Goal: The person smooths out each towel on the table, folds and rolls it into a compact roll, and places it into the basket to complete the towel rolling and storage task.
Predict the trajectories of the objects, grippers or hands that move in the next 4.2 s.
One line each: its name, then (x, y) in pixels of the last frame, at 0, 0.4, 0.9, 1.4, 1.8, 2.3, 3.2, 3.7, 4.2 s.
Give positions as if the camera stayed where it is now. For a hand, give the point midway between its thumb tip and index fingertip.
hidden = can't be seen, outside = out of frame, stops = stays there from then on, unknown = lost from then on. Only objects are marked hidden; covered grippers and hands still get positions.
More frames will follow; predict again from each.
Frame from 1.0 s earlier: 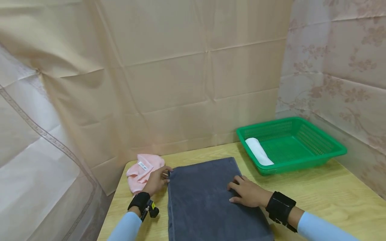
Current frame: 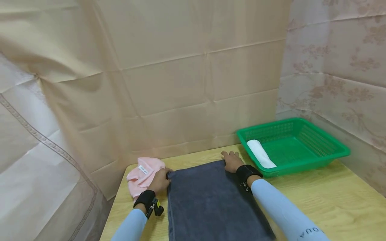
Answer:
dark gray towel: (213, 203) (213, 204) (212, 206) (216, 214) (216, 221) (204, 208) (200, 194) (201, 197) (206, 203)
left hand: (173, 176) (169, 178) (171, 178) (172, 206) (171, 229) (175, 225) (174, 202) (175, 209) (184, 223)
right hand: (224, 161) (227, 165) (231, 175) (252, 201) (255, 236) (238, 198) (232, 182) (232, 181) (236, 186)

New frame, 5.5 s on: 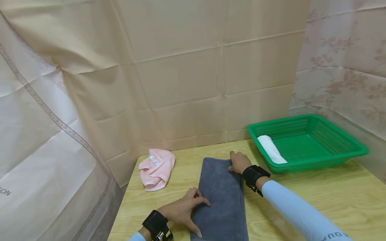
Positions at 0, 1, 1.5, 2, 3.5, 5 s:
left hand: (207, 219) (210, 222) (199, 168) (204, 172) (198, 176) (200, 181)
right hand: (230, 163) (224, 163) (224, 166) (224, 170) (230, 173) (229, 177)

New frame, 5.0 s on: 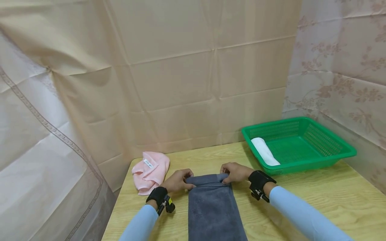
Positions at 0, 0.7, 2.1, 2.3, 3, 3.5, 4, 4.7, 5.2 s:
dark gray towel: (213, 208) (212, 205) (213, 208) (213, 209) (213, 209) (211, 203) (209, 198) stops

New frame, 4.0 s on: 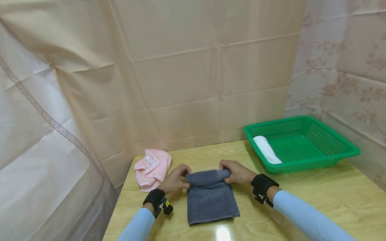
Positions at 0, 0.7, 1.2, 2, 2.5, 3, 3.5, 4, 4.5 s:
dark gray towel: (210, 196) (209, 193) (210, 194) (210, 195) (210, 196) (206, 185) (204, 183) (206, 186) (205, 188)
right hand: (224, 176) (225, 176) (229, 176) (222, 176) (222, 182) (220, 178) (220, 180) (219, 178) (222, 186)

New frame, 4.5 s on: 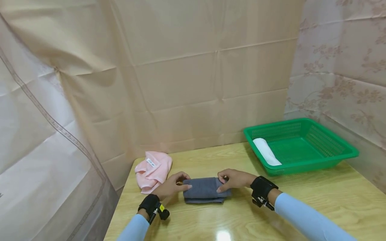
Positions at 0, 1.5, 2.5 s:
left hand: (191, 183) (194, 193) unknown
right hand: (223, 187) (215, 192) unknown

